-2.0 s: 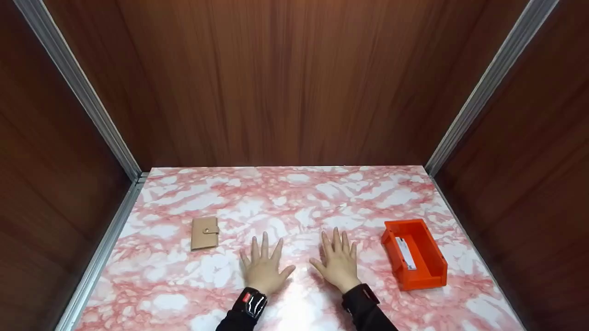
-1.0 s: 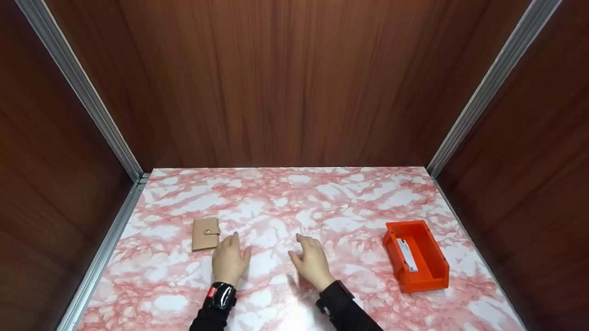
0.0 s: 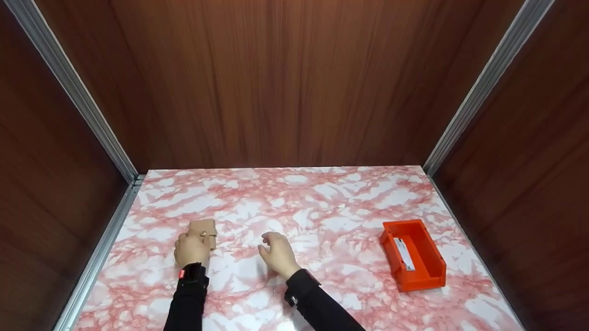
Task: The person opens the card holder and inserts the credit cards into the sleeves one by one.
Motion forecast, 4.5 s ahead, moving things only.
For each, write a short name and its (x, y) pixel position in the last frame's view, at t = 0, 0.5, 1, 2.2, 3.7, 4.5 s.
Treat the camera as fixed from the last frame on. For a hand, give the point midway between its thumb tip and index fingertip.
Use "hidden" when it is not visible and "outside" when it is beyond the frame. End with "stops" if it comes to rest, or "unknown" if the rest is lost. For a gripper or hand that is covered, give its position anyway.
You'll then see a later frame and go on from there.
tan leather card holder: (203, 233) (204, 233) (204, 234) (218, 241) (258, 246) (280, 245)
left hand: (204, 233) (203, 235) (201, 236) (211, 239) (253, 244) (274, 243)
right hand: (266, 239) (262, 240) (258, 242) (250, 244) (273, 238) (295, 237)

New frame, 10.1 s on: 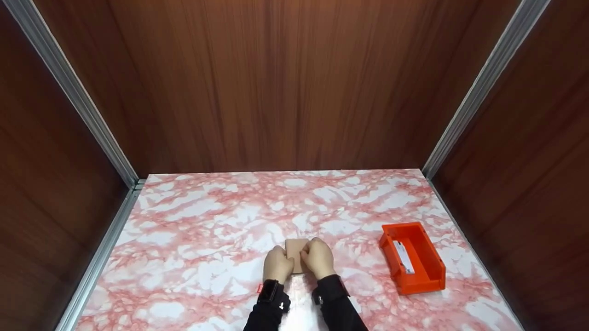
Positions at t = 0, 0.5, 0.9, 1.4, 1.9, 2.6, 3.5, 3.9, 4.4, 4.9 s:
left hand: (293, 255) (293, 255) (293, 255) (293, 255) (293, 255) (293, 255) (293, 255) (293, 254) (298, 248) (307, 253)
right hand: (309, 250) (309, 250) (311, 250) (317, 244) (324, 242) (330, 247) stops

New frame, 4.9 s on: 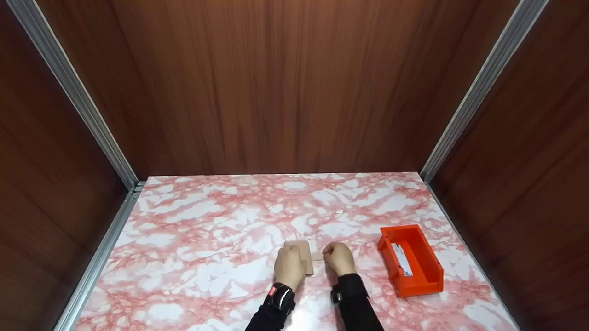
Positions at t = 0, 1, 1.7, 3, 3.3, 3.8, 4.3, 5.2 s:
tan leather card holder: (303, 255) (298, 250) (298, 250) (298, 250) (300, 253) (297, 257) (294, 258) (288, 258)
left hand: (306, 255) (314, 260) (314, 261) (307, 252) (301, 251) (292, 252) (282, 253) (271, 259)

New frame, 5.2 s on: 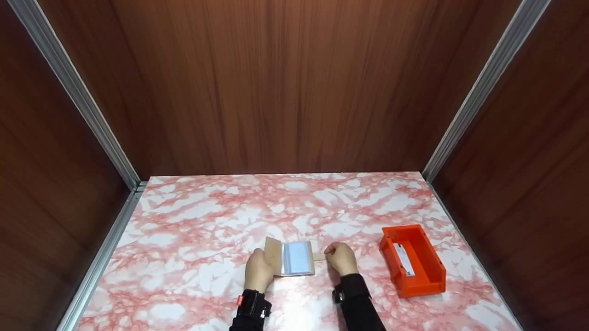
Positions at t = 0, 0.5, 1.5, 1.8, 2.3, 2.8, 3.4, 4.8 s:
right hand: (333, 251) (333, 251) (333, 251) (333, 252) (333, 251) (334, 250) (350, 238) (390, 229)

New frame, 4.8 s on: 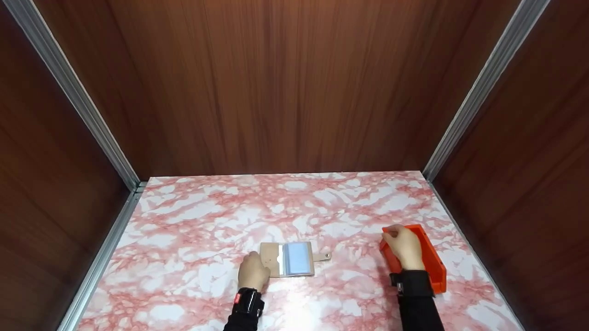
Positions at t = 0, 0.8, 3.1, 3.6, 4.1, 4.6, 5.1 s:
right hand: (390, 229) (408, 234) unknown

